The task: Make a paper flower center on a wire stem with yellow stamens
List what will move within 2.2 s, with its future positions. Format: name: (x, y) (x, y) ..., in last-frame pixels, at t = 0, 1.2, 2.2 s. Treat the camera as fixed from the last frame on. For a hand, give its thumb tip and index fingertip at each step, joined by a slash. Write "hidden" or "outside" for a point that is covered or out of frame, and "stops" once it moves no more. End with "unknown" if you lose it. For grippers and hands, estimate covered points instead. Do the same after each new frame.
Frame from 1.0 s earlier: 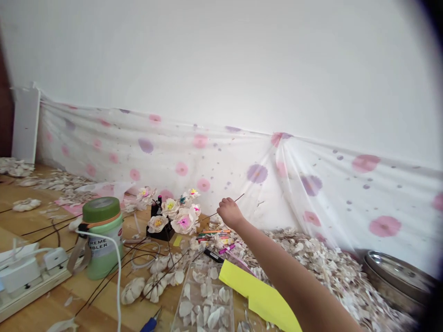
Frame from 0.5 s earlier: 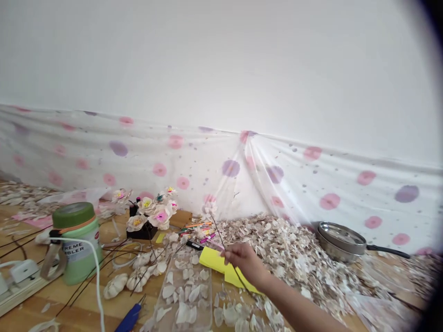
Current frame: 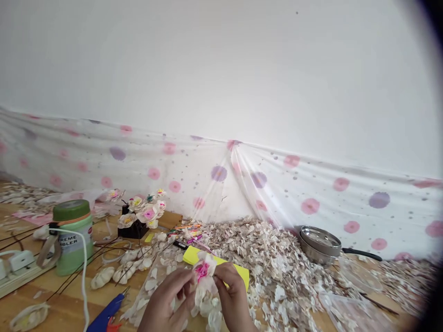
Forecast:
white flower with pink center on wire stem: (204, 273) (256, 288) (262, 294)
left hand: (200, 289)/(207, 278) (235, 289)/(243, 280) (237, 278)/(242, 279)
right hand: (214, 274)/(205, 276) (254, 283)/(253, 276) (258, 260)/(258, 279)

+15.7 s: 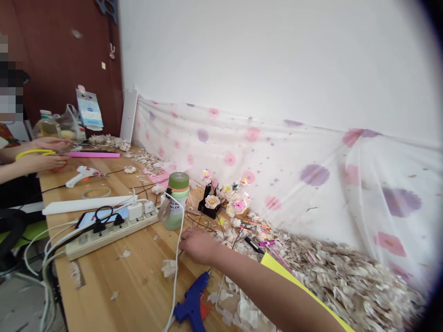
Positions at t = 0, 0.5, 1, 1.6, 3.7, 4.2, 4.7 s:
white flower with yellow center: (169, 268) (169, 268) (199, 231) (190, 250) stops
white power cable: (176, 263) (176, 263) (176, 263) (165, 250) (156, 281) outside outside
right hand: (187, 250)/(186, 251) (201, 232)/(203, 236) (213, 230)/(210, 232) (204, 246)/(206, 239) unknown

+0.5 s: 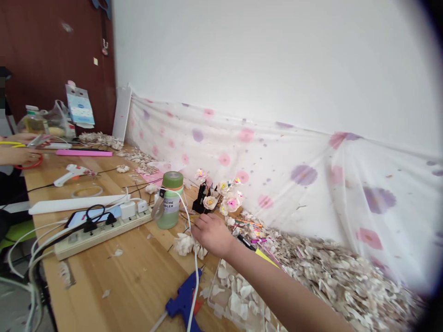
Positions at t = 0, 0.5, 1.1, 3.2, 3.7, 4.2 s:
white flower with yellow center: (183, 244) (193, 230) (184, 248) stops
white power cable: (196, 263) (196, 263) (158, 259) (150, 281) (224, 329) (224, 329)
right hand: (194, 230)/(196, 234) (206, 228)/(203, 230) (197, 244)/(199, 237) outside unknown

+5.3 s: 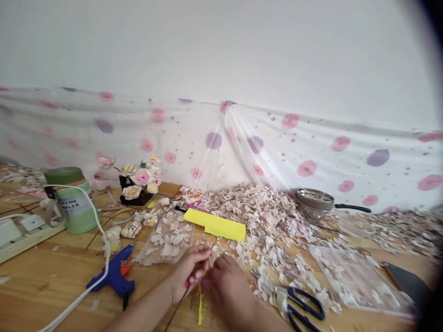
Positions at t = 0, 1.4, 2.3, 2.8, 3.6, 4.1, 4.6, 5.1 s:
yellow fringed paper strip: (201, 304) (201, 304) (201, 304) (201, 304) (201, 304) (201, 304) (201, 304) (202, 272)
left hand: (215, 250)/(210, 253) (219, 260)/(218, 262) (220, 264)/(218, 267) (223, 258)/(216, 271) (221, 261)/(215, 271) (209, 241)/(210, 250) (202, 236)/(204, 239) (202, 238)/(204, 241)

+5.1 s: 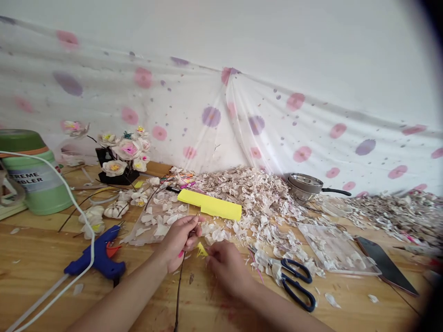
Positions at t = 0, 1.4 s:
bare brown wire stem: (180, 279) (190, 284)
yellow fringed paper strip: (202, 250) (225, 240)
left hand: (203, 217)/(204, 220) (224, 239)/(220, 243)
right hand: (210, 260)/(208, 265) (230, 247)/(232, 254)

